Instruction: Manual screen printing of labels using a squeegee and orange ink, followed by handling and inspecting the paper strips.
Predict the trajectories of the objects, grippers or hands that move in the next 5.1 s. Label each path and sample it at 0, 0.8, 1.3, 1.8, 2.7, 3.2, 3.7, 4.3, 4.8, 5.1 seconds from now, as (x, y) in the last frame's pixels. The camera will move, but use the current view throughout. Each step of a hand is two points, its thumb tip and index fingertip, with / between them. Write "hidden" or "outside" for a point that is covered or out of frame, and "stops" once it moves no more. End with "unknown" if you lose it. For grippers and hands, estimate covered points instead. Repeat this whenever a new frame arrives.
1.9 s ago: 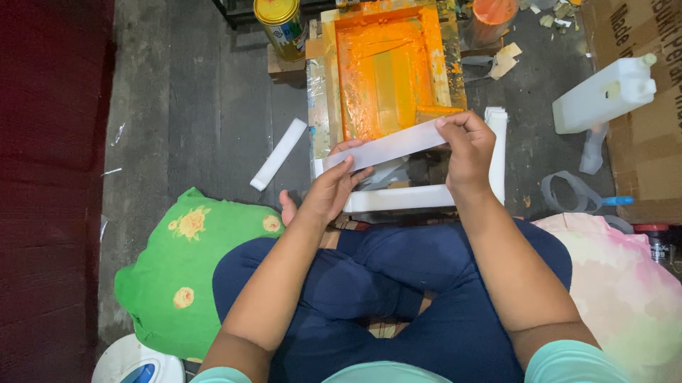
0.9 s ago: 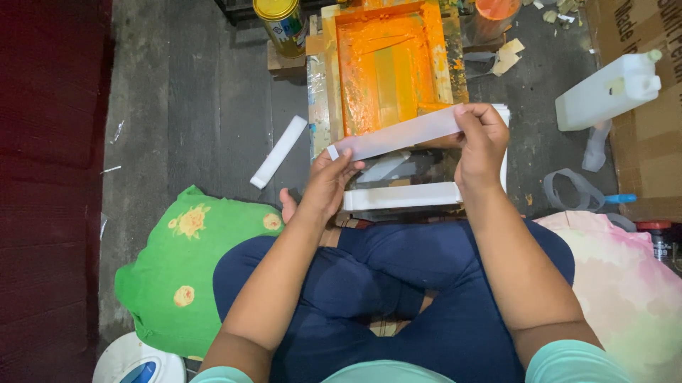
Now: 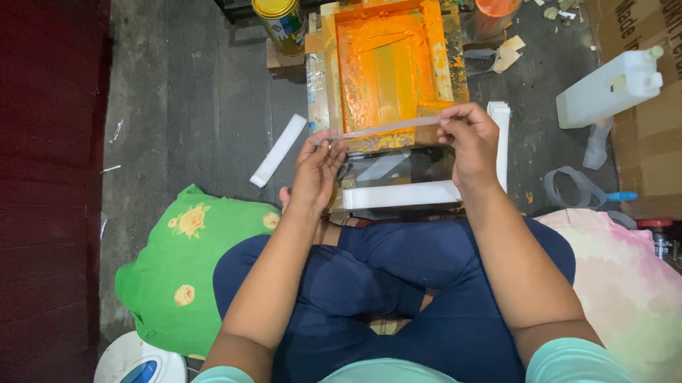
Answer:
translucent white paper strip: (384, 128) (384, 126) (389, 119) (406, 137) (438, 163) (414, 156) (386, 147) (361, 140) (347, 139) (344, 139)
left hand: (325, 141)/(325, 134) (330, 149)/(325, 119) (326, 141)/(327, 119) (338, 148)/(336, 126) (373, 171)/(371, 145) (354, 155)/(353, 143) (331, 144)/(328, 136) (306, 139)/(303, 130) (293, 136)/(289, 130) (290, 135)/(286, 129)
right hand: (445, 119)/(443, 114) (445, 124)/(443, 122) (455, 115)/(448, 90) (416, 128)/(407, 110) (374, 163)/(365, 147) (383, 154)/(378, 139) (390, 149)/(384, 134) (388, 147)/(384, 129) stops

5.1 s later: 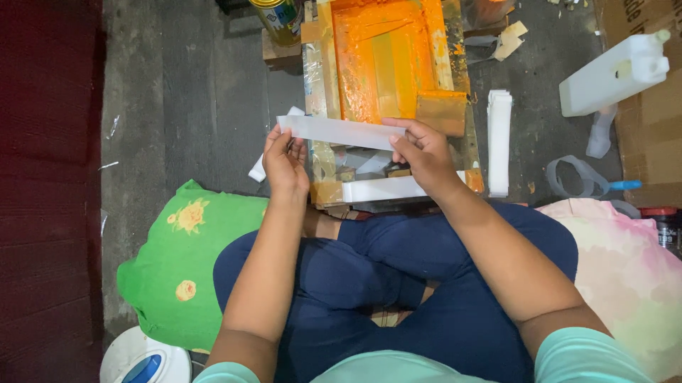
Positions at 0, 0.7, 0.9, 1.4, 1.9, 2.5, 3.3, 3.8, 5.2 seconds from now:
translucent white paper strip: (341, 132) (338, 128) (337, 130) (326, 139) (312, 148) (322, 153) (320, 151) (326, 152) (367, 142)
left hand: (287, 130)/(282, 123) (282, 124)/(283, 120) (292, 125)/(295, 115) (328, 134)/(334, 115) (357, 147)/(368, 134) (368, 156)/(381, 144) (360, 148)/(372, 140) (360, 147)/(368, 136) (358, 145)/(364, 129)
right hand: (391, 138)/(385, 122) (394, 133)/(388, 126) (395, 134)/(389, 127) (388, 139)/(383, 138) (378, 156)/(377, 164) (368, 162)/(367, 173) (380, 159)/(379, 166) (390, 147)/(388, 151) (431, 113)/(424, 119)

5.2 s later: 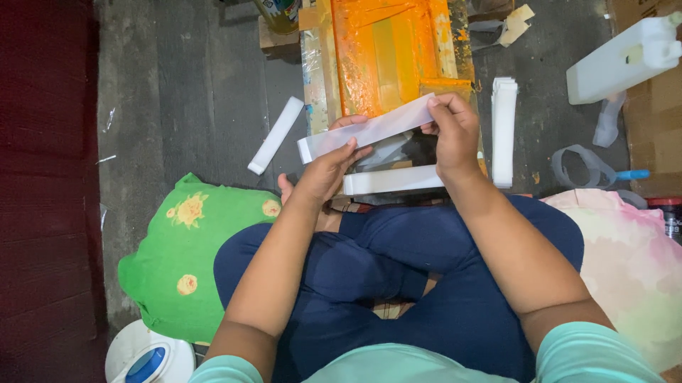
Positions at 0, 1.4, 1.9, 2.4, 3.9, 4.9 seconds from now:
translucent white paper strip: (368, 131) (397, 120) (389, 116) (353, 121) (264, 133) (278, 139)
left hand: (358, 135)/(365, 118) (359, 138)/(366, 117) (348, 134)/(349, 115) (298, 118)/(307, 113) (249, 148)/(256, 142) (268, 167)/(261, 154)
right hand: (434, 100)/(427, 107) (465, 87)/(459, 95) (453, 88)/(451, 97) (410, 114)/(407, 116) (277, 98)/(275, 97) (299, 125)/(289, 105)

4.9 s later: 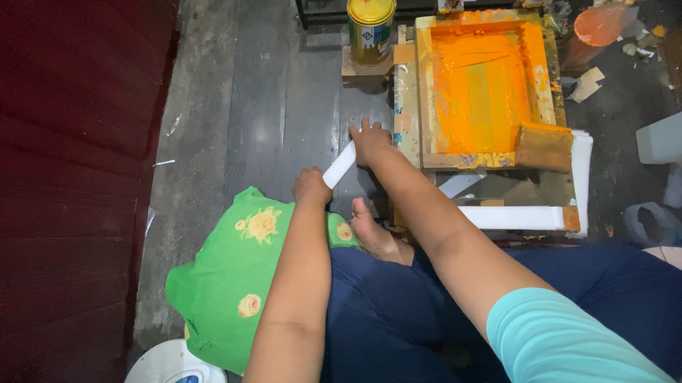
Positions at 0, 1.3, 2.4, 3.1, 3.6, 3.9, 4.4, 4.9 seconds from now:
translucent white paper strip: (341, 165) (340, 166) (372, 178) stops
left hand: (324, 191)/(316, 177) (324, 191)/(314, 179) (352, 158)/(319, 123) (486, 252)/(489, 205) (469, 234)/(475, 206) stops
right hand: (364, 153)/(354, 132) (365, 150)/(359, 137) (500, 172)/(516, 136) (504, 225)/(493, 194) (511, 231)/(502, 203) (511, 228)/(502, 203) (511, 222)/(503, 204) (513, 222)/(508, 207)

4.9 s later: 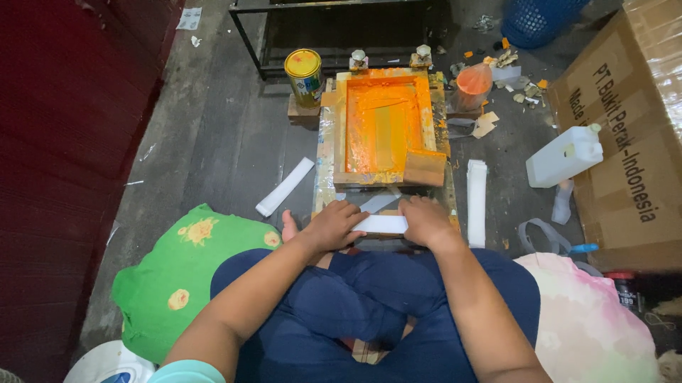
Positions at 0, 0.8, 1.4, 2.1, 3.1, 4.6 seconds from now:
translucent white paper strip: (384, 223) (384, 223) (384, 223) (384, 223) (382, 221) (416, 200)
left hand: (366, 232)/(370, 211) (366, 232)/(367, 211) (367, 233)/(366, 211) (367, 233)/(365, 213) (364, 232)/(358, 217) (370, 200)/(379, 205)
right hand: (410, 230)/(407, 218) (412, 232)/(406, 217) (411, 232)/(406, 216) (411, 234)/(407, 218) (407, 236)/(406, 219) (385, 198)/(383, 186)

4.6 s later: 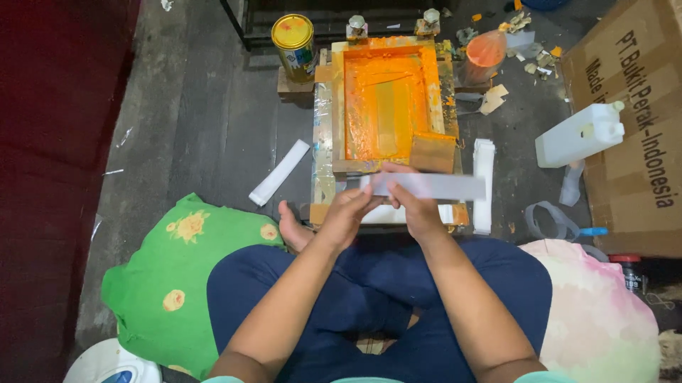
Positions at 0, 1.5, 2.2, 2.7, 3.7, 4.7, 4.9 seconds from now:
translucent white paper strip: (424, 186) (375, 173) (361, 168) (355, 169) (337, 189) (342, 191) (346, 191)
left hand: (373, 185)/(382, 190) (324, 168)/(334, 165) (309, 162)/(314, 153) (304, 163)/(307, 154) (362, 182)/(375, 163) (368, 180)/(382, 180) (369, 179)/(381, 177)
right hand: (388, 182)/(386, 167) (399, 173)/(397, 163) (407, 165)/(403, 154) (407, 165)/(401, 155) (386, 184)/(386, 178) (381, 189)/(389, 189) (386, 183)/(393, 184)

